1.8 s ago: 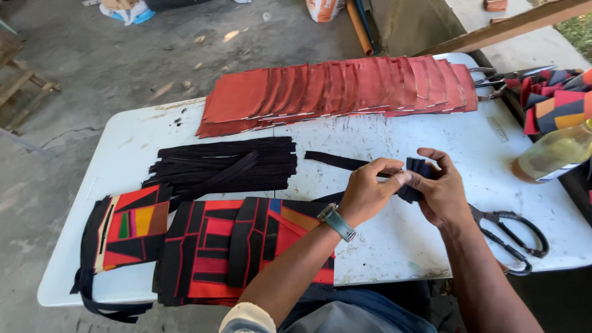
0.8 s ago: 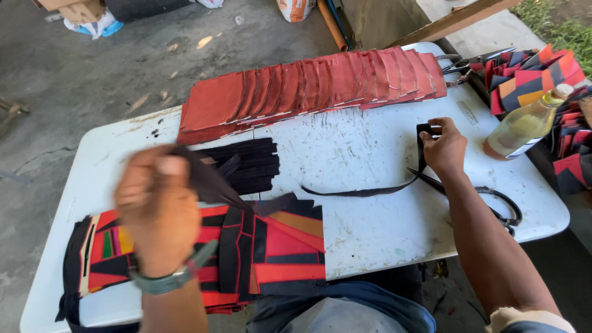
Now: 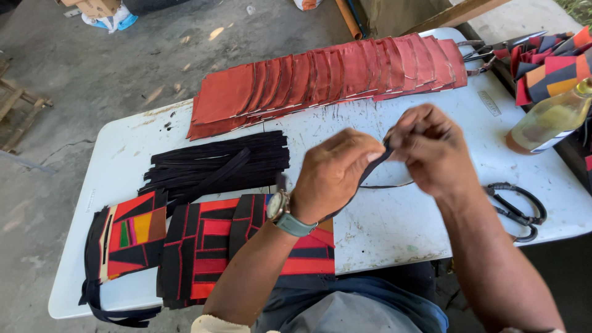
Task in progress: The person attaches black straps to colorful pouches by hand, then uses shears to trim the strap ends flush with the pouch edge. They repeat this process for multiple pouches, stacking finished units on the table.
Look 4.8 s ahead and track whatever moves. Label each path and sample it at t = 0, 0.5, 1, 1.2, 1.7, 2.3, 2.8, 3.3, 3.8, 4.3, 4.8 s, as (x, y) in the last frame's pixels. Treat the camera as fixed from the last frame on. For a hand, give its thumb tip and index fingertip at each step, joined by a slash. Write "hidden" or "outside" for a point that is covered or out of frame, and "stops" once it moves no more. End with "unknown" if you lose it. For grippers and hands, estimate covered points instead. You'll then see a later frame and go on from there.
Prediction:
patchwork pouch panel with red backing: (225, 93) (225, 93) (225, 93) (225, 93) (217, 92) (198, 74) (368, 224) (431, 228) (416, 276) (419, 277) (417, 262)
black zipper strap: (372, 166) (469, 152) (403, 188) (369, 207) (296, 169) (238, 139) (322, 183) (326, 238) (339, 245) (343, 251) (341, 255)
narrow black zipper half: hidden (369, 155) (365, 140) stops
left hand: (373, 152)/(376, 144) (306, 163)/(309, 163) (336, 163)/(338, 145) (358, 169)/(365, 158) (237, 88)/(224, 83) (192, 69)/(189, 77) (319, 200)/(320, 191) (326, 171)/(323, 148) (370, 197)/(383, 192) (374, 204)/(386, 197) (385, 197)/(382, 192)

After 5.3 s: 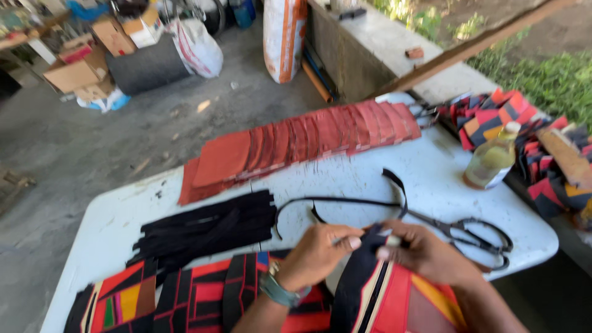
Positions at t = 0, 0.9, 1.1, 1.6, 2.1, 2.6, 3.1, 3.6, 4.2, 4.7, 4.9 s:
patchwork pouch panel with red backing: (400, 296) (413, 313) (429, 310) (415, 312) (422, 293) (433, 306) (428, 298) (426, 296) (423, 284) (430, 285) (440, 282)
black zipper strap: (326, 294) (333, 286) (332, 287) (336, 289) (337, 272) (341, 277) (345, 278) (352, 279) (370, 256) (382, 245) (383, 252)
left hand: (360, 238)/(362, 232) (364, 236)/(371, 240) (367, 235)/(375, 234) (368, 239)/(368, 243) (371, 232)/(382, 227) (369, 254)/(381, 236) (365, 256)/(376, 237) (365, 258)/(376, 243) (361, 262)/(373, 254) (373, 255)/(376, 255) (368, 272)/(380, 259)
right hand: (378, 251)/(368, 236) (395, 238)/(386, 227) (398, 240)/(389, 229) (390, 241)/(383, 234) (403, 224)/(393, 216) (415, 229)/(405, 222) (417, 227)/(408, 218) (423, 221)/(415, 211) (426, 215)/(420, 206) (435, 213)/(428, 204) (445, 206)/(437, 196)

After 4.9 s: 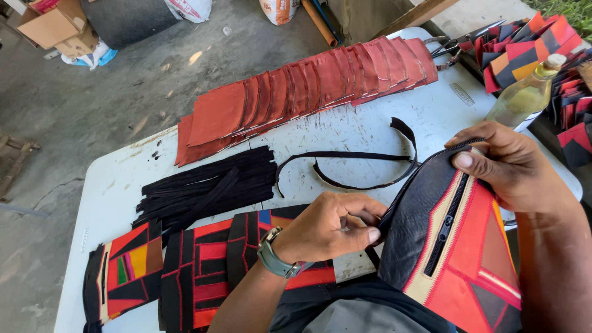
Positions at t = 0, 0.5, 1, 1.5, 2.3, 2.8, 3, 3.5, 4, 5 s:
patchwork pouch panel with red backing: (451, 240) (441, 235) (445, 231) (443, 231) (440, 209) (426, 215) (424, 217) (417, 238) (399, 249) (408, 185)
black zipper strap: (390, 211) (384, 214) (383, 215) (385, 209) (382, 195) (361, 194) (361, 196) (379, 187) (376, 178) (369, 159)
left hand: (374, 233)/(387, 219) (369, 232)/(381, 221) (366, 228)/(381, 220) (375, 225)/(379, 227) (374, 225)/(373, 214) (357, 223)/(351, 231) (359, 218)/(345, 222) (373, 201)/(370, 199) (401, 209)/(389, 206) (333, 172)/(315, 178)
right hand: (462, 159)/(454, 148) (456, 160)/(450, 149) (458, 152)/(451, 140) (459, 153)/(453, 141) (467, 143)/(468, 133) (439, 165)/(436, 145) (428, 172)/(427, 154) (417, 188)/(414, 172) (412, 202)/(413, 195) (463, 166)/(468, 161)

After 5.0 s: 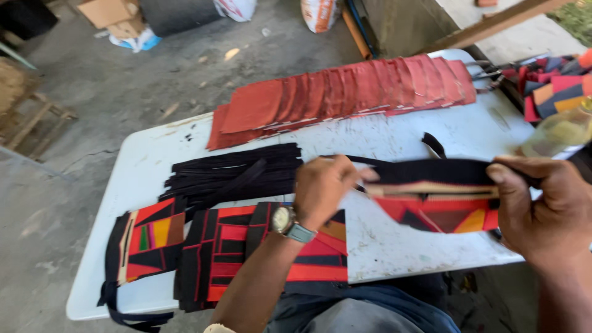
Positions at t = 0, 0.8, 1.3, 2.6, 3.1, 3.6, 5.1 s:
patchwork pouch panel with red backing: (437, 196) (394, 245) (394, 253) (387, 254) (389, 256) stops
black zipper strap: (402, 165) (336, 220) (334, 229) stops
large black-handled shears: (542, 210) (542, 210) (492, 199) (389, 237) (386, 233) (385, 234) (427, 231)
left hand: (366, 172)/(346, 176) (340, 207)/(336, 205) (336, 218)/(340, 212) (339, 217)/(341, 220) (335, 210)/(339, 216) stops
right hand: (496, 184)/(502, 180) (499, 237)/(501, 200) (520, 235)/(518, 192) (418, 273)/(389, 233) (407, 269)/(390, 231) (403, 262)/(386, 229) (446, 256)/(428, 221)

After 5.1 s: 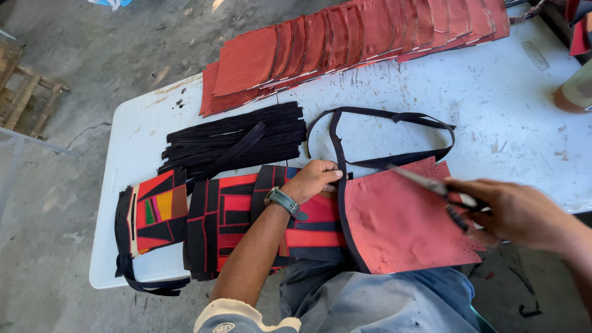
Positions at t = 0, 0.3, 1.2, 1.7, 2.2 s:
patchwork pouch panel with red backing: (405, 218) (409, 218) (363, 155) (409, 127) (427, 116)
black zipper strap: (341, 194) (342, 196) (314, 197) (391, 170) (382, 177)
black zipper strap: (449, 147) (445, 142) (563, 115) stops
large black-handled shears: (446, 192) (489, 165) (510, 174) stops
left hand: (341, 171)/(346, 178) (345, 184)/(347, 177) (312, 158)/(320, 139) (384, 163)/(386, 133) (381, 185)/(382, 147)
right hand: (465, 216)/(445, 180) (503, 194)/(499, 156) (427, 179)/(421, 157) (425, 138)/(409, 140) (428, 141)/(418, 132)

